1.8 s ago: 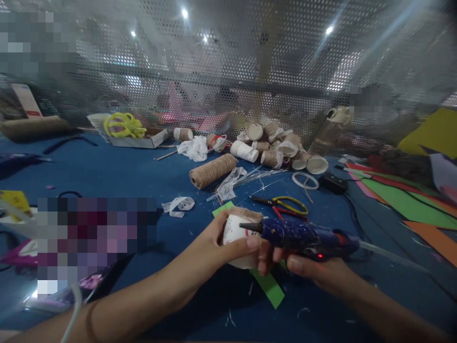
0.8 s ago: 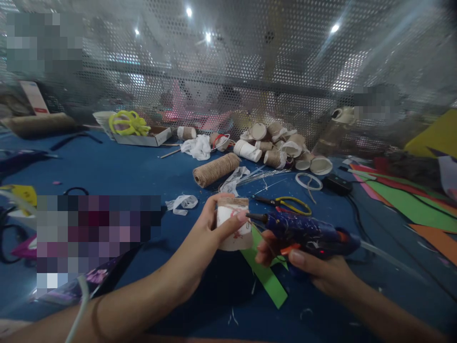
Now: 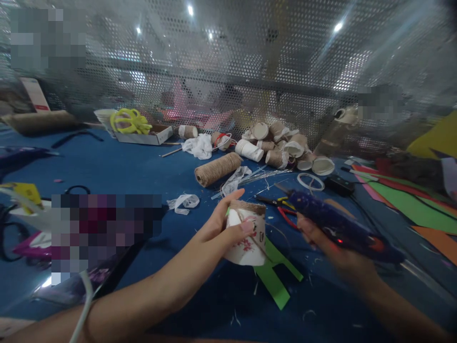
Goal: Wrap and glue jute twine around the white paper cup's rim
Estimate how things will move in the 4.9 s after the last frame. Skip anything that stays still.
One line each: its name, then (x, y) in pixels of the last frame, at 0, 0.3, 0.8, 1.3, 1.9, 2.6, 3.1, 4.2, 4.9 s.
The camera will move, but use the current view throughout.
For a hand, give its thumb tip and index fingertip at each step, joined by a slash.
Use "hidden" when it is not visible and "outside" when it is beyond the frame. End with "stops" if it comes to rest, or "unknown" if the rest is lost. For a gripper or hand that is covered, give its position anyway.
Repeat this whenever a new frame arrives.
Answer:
white printed paper cup: (245, 233) (241, 228) (234, 225) (234, 223) (234, 224) (234, 222) stops
blue hot glue gun: (337, 227) (335, 239) (328, 248) (329, 253) (331, 263) (333, 263) (332, 265) (338, 262) (338, 268)
jute twine strand: (248, 208) (244, 203) (238, 203) (238, 204) (238, 208) (238, 206) (239, 207) (242, 202) (241, 202)
left hand: (254, 212)/(239, 190) (252, 212)/(235, 186) (245, 213)/(242, 201) (242, 216)/(238, 200) (246, 219)/(237, 201) (244, 218)/(235, 198) (246, 220)/(233, 197) (246, 218)/(230, 193) (247, 221)/(226, 193)
right hand: (298, 222)/(305, 229) (296, 231)/(312, 245) (295, 242)/(314, 251) (294, 242)/(316, 252) (296, 244)/(314, 258) (299, 243)/(316, 258) (297, 241)/(315, 260) (300, 239)/(319, 257) (300, 242)/(319, 259)

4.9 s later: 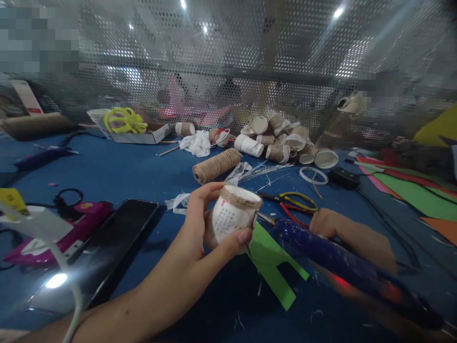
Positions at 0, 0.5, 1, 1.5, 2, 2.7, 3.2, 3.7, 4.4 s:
blue hot glue gun: (348, 268) (348, 265) (347, 271) (347, 272) (348, 266) (345, 261) (338, 248) (333, 237) (349, 213)
jute twine strand: (241, 200) (241, 201) (242, 203) (243, 204) (242, 201) (241, 198) (239, 195) (236, 198) (249, 206)
left hand: (247, 221)/(225, 191) (246, 221)/(226, 191) (248, 224)/(228, 192) (250, 227)/(229, 194) (248, 222)/(228, 192) (237, 211)/(228, 193) (236, 209)/(232, 194) (248, 213)/(231, 195) (242, 216)/(227, 195)
right hand: (306, 240)/(326, 258) (305, 242)/(323, 257) (304, 240)/(328, 260) (302, 242)/(328, 262) (305, 236)/(329, 260) (303, 233)/(326, 256) (303, 231)/(325, 247) (273, 255)/(305, 252) (291, 219)/(312, 233)

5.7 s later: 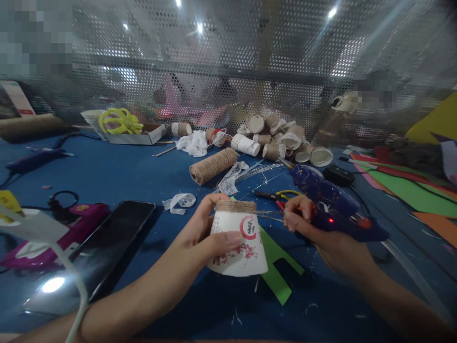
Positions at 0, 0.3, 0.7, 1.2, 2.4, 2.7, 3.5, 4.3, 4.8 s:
white printed paper cup: (237, 239) (239, 242) (241, 248) (247, 258) (236, 245) (233, 232) (231, 225) stops
blue hot glue gun: (332, 202) (328, 204) (321, 209) (314, 216) (324, 208) (331, 219) (334, 227) (334, 242) (333, 242)
jute twine strand: (254, 211) (257, 213) (259, 215) (262, 222) (254, 220) (249, 213) (234, 207) stops
left hand: (245, 231)/(228, 210) (247, 234)/(232, 212) (251, 238)/(235, 216) (252, 247)/(241, 225) (255, 230)/(235, 209) (247, 220)/(234, 199) (237, 218)/(239, 196) stops
right hand: (283, 211)/(303, 222) (280, 216)/(301, 226) (274, 220)/(297, 230) (267, 226)/(287, 236) (277, 217)/(299, 229) (278, 232)/(299, 240) (290, 224)/(300, 238) (290, 234)/(300, 246) (289, 235)/(297, 244)

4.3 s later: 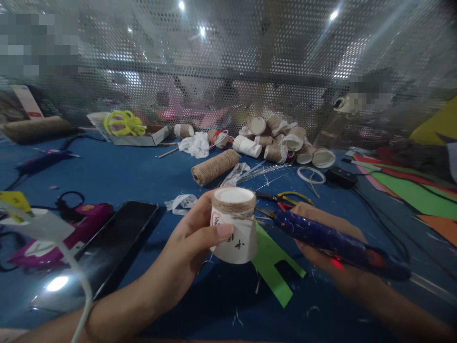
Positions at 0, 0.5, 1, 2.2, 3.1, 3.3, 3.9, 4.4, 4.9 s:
blue hot glue gun: (336, 244) (335, 244) (335, 245) (334, 255) stops
left hand: (238, 220)/(240, 198) (238, 220)/(237, 197) (239, 218)/(234, 194) (246, 219)/(235, 193) (248, 225)/(233, 197) (249, 223)/(234, 197) (243, 220)/(234, 196) (237, 218)/(239, 201) (244, 216)/(231, 196)
right hand: (291, 236)/(301, 248) (291, 237)/(298, 246) (289, 238)/(292, 244) (287, 238)/(300, 251) (286, 250)/(311, 257) (287, 249)/(311, 256) (290, 245)/(311, 255) (292, 244)/(310, 252) (288, 243)/(312, 254)

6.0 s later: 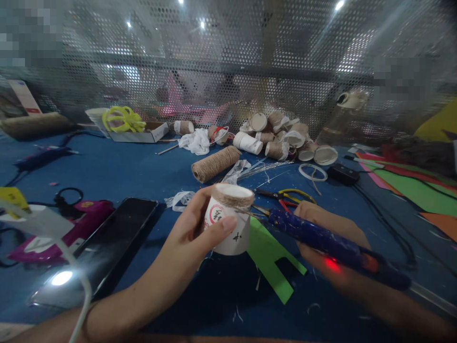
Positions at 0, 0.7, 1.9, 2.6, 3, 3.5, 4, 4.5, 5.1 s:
white printed paper cup: (229, 219) (232, 224) (242, 243) (243, 246) (245, 250) (248, 254) (250, 254) (250, 253) (238, 234)
blue hot glue gun: (333, 247) (340, 228) (330, 229) (327, 230) (324, 230) (321, 227) (318, 226) (319, 227) (332, 235)
jute twine strand: (233, 199) (238, 204) (259, 222) (260, 227) (262, 230) (264, 233) (265, 235) (264, 231) (242, 207)
left hand: (238, 212)/(237, 196) (243, 214)/(242, 197) (256, 230)/(242, 207) (259, 239)/(245, 213) (262, 242)/(246, 213) (265, 247)/(250, 214) (267, 251)/(251, 215) (269, 250)/(254, 207) (244, 219)/(241, 195)
right hand: (290, 237)/(307, 248) (293, 225)/(293, 219) (278, 231)/(286, 229) (274, 234)/(284, 235) (274, 237)/(283, 238) (272, 239)/(280, 236) (271, 240)/(277, 235) (273, 237)/(280, 230) (280, 241)/(290, 240)

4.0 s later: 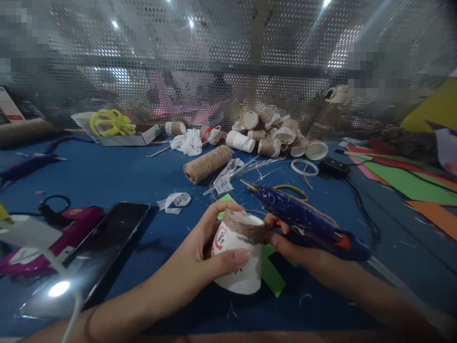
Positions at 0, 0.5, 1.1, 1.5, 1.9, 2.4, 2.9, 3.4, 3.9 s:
white printed paper cup: (239, 252) (240, 250) (228, 232) (222, 230) (220, 225) (221, 224) (221, 224) stops
blue hot glue gun: (306, 220) (307, 220) (317, 227) (325, 231) (325, 232) (327, 233) (328, 237) stops
jute twine strand: (255, 232) (254, 228) (231, 206) (225, 201) (223, 200) (224, 201) stops
left hand: (254, 247)/(241, 212) (257, 246)/(244, 205) (232, 218)/(231, 194) (224, 220)/(236, 197) (219, 214)/(229, 190) (221, 215)/(231, 190) (226, 214)/(230, 194) (229, 213)/(229, 194) (228, 215)/(226, 194)
right hand: (262, 236)/(267, 231) (264, 233)/(270, 226) (269, 237)/(279, 235) (277, 233)/(282, 237) (281, 232)/(293, 247) (286, 233)/(286, 243) (283, 233)/(291, 249) (284, 236)/(305, 252) (284, 238)/(304, 255)

